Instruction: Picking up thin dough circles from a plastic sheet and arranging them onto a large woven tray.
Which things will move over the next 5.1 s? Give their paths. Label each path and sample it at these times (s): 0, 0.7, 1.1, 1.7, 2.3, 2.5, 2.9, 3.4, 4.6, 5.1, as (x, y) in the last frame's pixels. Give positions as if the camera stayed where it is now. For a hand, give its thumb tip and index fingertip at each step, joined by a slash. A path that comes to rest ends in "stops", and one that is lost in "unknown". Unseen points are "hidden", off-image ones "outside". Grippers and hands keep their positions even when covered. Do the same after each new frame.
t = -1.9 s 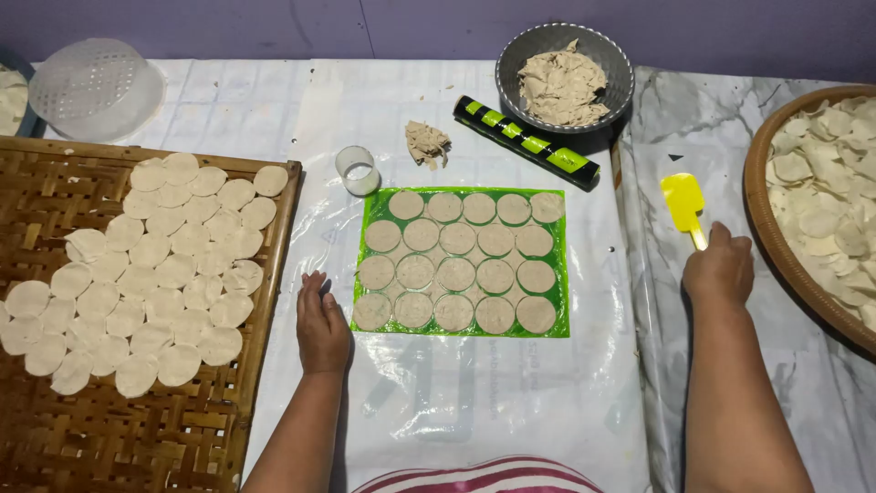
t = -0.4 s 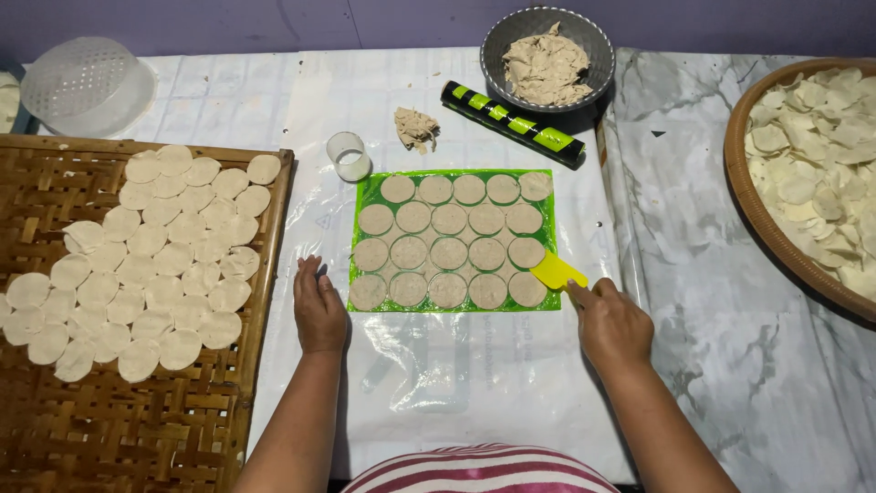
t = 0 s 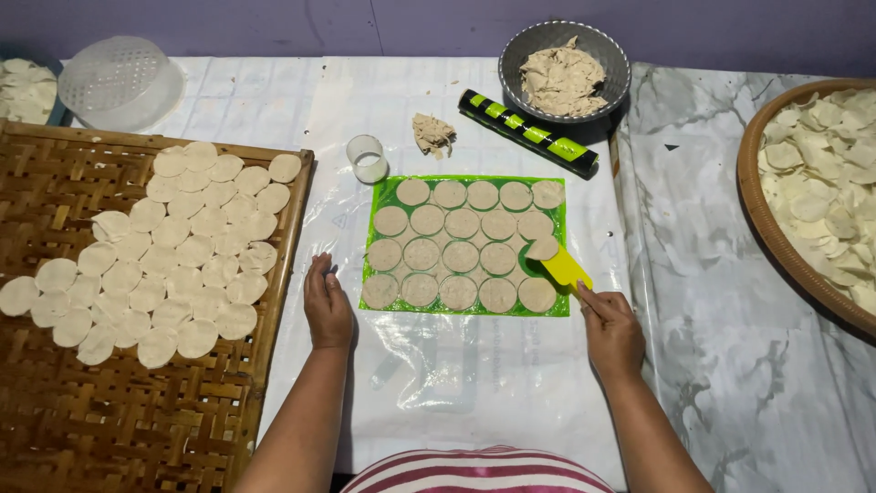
yellow plastic spatula: (574, 278) (441, 333) (392, 350) (431, 339) (434, 335) (458, 318) (548, 292) (574, 258) (468, 277) (380, 322)
thin dough circle: (543, 248) (398, 326) (355, 337) (86, 355) (67, 341) (43, 347) stops
thin dough circle: (535, 225) (535, 225) (535, 225) (535, 225) (535, 225) (535, 225) (535, 225) (535, 225) (433, 260) (332, 309)
left hand: (329, 276)/(327, 256) (376, 314)/(409, 330) (345, 338)/(344, 333) (76, 361)/(78, 358) (39, 346)/(42, 342) (97, 328)/(64, 326) (334, 337)/(319, 306) (370, 350)/(365, 323) (346, 312)/(375, 302) (329, 310)/(330, 304)
right hand: (582, 307)/(577, 288) (476, 362)/(450, 339) (424, 381)/(391, 354) (462, 368)/(439, 346) (464, 367)/(441, 339) (476, 349)/(462, 323) (554, 310)/(555, 293) (579, 268)/(582, 267) (488, 292)/(477, 269) (406, 343)/(383, 322)

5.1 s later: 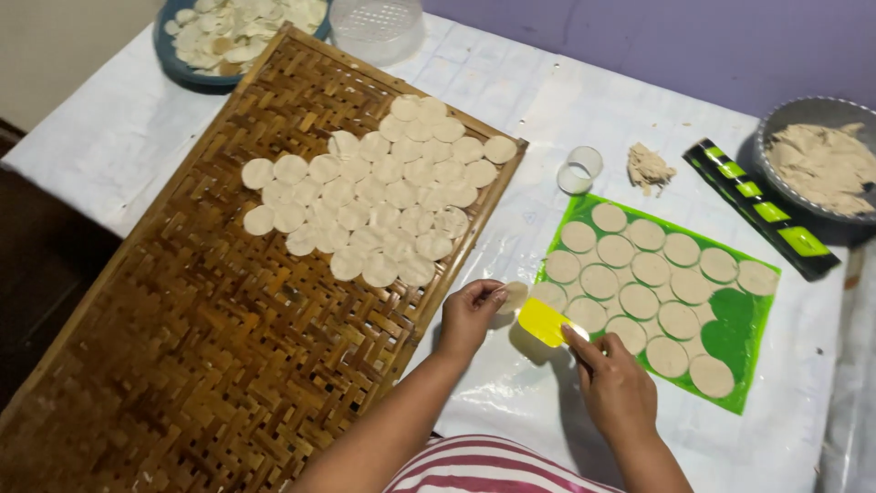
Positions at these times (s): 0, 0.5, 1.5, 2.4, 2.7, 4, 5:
yellow plastic spatula: (558, 330) (571, 346) (581, 346) (783, 317) (782, 313) (548, 310) (584, 339)
thin dough circle: (511, 296) (301, 235) hidden (253, 194) stops
thin dough circle: (757, 278) (757, 278) (757, 278) (757, 278) (757, 278) (488, 287) (239, 171)
left hand: (504, 294)/(505, 288) (296, 232)/(297, 223) (273, 194)/(251, 183) (529, 333)/(538, 308) (529, 332)/(538, 308) (483, 278)/(488, 275) (226, 168)/(230, 165)
right hand: (577, 363)/(563, 331) (590, 376)/(581, 346) (592, 368)/(591, 338) (792, 325)/(797, 335) (784, 331)/(782, 322) (562, 332)/(548, 306) (606, 365)/(593, 336)

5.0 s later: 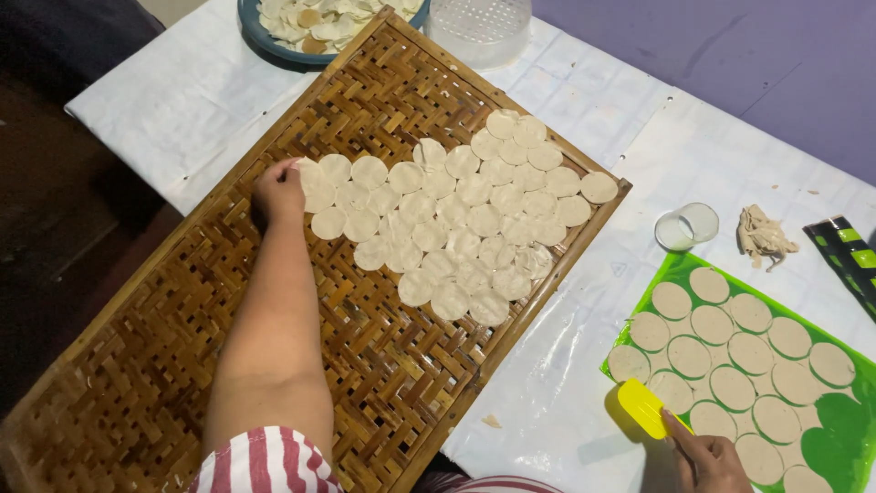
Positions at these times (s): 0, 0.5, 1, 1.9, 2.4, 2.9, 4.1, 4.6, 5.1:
yellow plastic spatula: (654, 418) (650, 417) (706, 421) outside outside outside (650, 433) (646, 429) (643, 425)
thin dough circle: (808, 482) (808, 482) (808, 482) (808, 482) (808, 482) (822, 481) (417, 279) (306, 204) (290, 192)
left hand: (294, 166)/(298, 162) (288, 159)/(265, 148) (542, 296)/(534, 261) (629, 416)/(635, 380) (630, 417)/(634, 382) (631, 416)/(634, 382) (423, 276)/(423, 270) (297, 193)/(296, 188) (271, 186)/(265, 173)
right hand: (677, 452)/(668, 418) (666, 450)/(660, 417) (721, 452)/(720, 421) outside outside outside (676, 459)/(663, 432) unknown

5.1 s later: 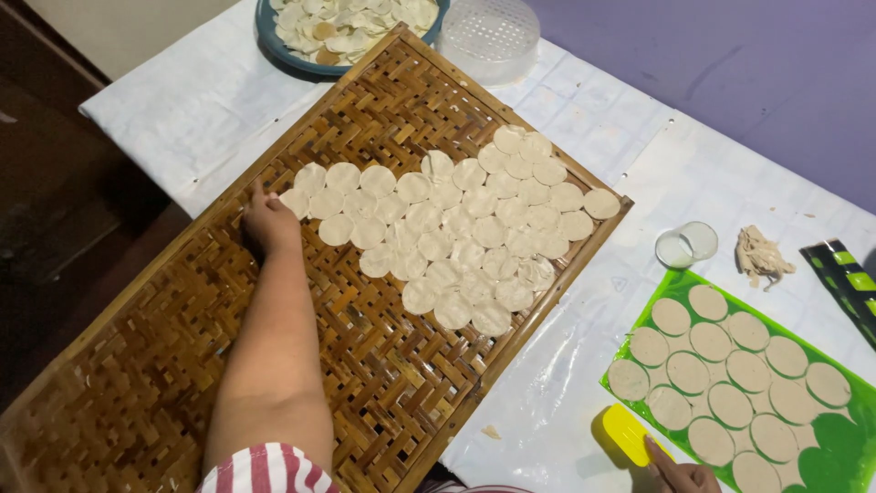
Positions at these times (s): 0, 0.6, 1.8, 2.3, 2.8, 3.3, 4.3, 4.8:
yellow plastic spatula: (639, 444) outside (863, 449) (843, 394) (794, 276) outside (868, 406) (866, 447)
thin dough circle: (828, 385) (828, 385) (828, 385) (828, 385) (828, 385) (828, 385) (846, 366) (820, 360)
small dough scrap: hidden (849, 410) (866, 427) (854, 369) (803, 256) hidden hidden hidden
left hand: (274, 197)/(269, 184) (578, 377)/(592, 352) (603, 419)/(603, 386) (604, 420)/(605, 386) (606, 421)/(606, 389) (607, 417)/(607, 386) (573, 385)/(583, 364) (606, 416)/(613, 397)
right hand: (653, 474)/(648, 446) outside outside (863, 424)/(872, 407) (817, 313)/(820, 273) outside (864, 423)/outside (857, 463)/(873, 448)

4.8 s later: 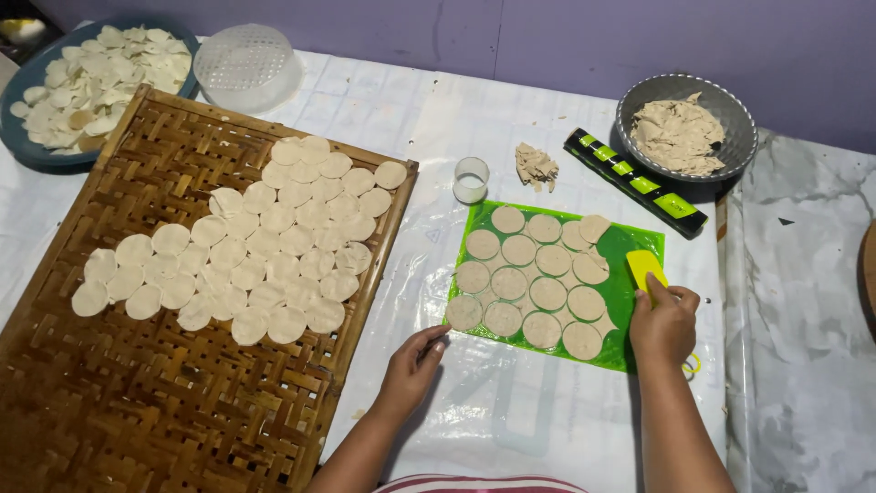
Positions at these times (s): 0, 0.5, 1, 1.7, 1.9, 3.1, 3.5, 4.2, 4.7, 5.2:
yellow plastic spatula: (652, 281) (671, 305) stops
thin dough circle: (593, 229) (593, 229) (586, 233) (441, 316) (418, 324) (86, 278) (79, 280) stops
left hand: (441, 346)/(447, 328) (425, 359)/(432, 341) (423, 357)/(430, 339) (418, 306)/(433, 304) (403, 320)/(410, 313) (69, 274)/(65, 267) (46, 274)/(45, 270) (343, 306)/(350, 298) (412, 348)/(420, 338) (416, 348)/(423, 338)
right hand: (641, 295)/(648, 279) (609, 230)/(614, 222) (590, 223)/(597, 223) (456, 291)/(450, 295) (436, 295)/(428, 296) (479, 341)/(475, 343) (480, 345)/(475, 348) (548, 312)/(551, 311) (598, 270)/(604, 256) (611, 251)/(614, 249)

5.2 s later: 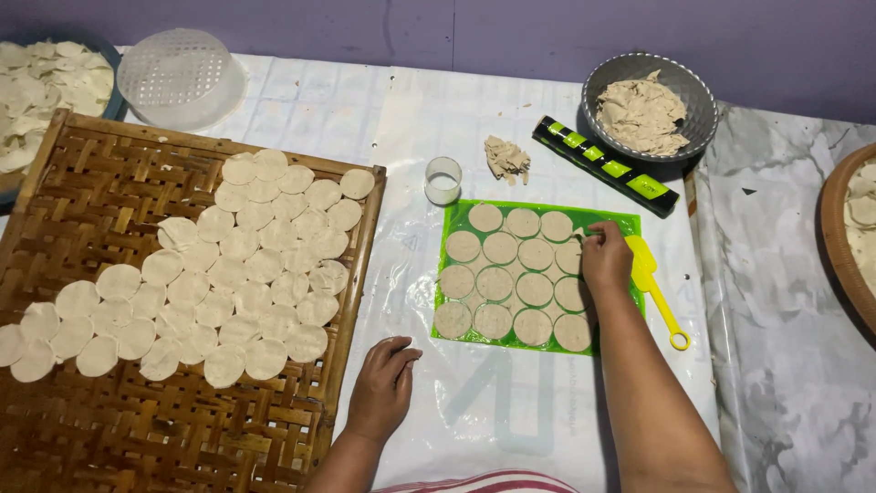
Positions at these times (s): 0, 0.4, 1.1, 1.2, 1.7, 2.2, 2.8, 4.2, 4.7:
thin dough trimmings: (579, 237) (569, 241) (558, 245) (561, 244) (574, 273) (571, 284) (562, 310) (537, 306) (525, 299)
right hand: (588, 237)/(590, 234) (571, 235)/(580, 237) (553, 247)/(562, 244) (556, 244)/(565, 244) (569, 269)/(578, 272) (558, 286)/(564, 285) (552, 314)/(564, 312) (524, 307)/(531, 306) (517, 299)/(527, 299)

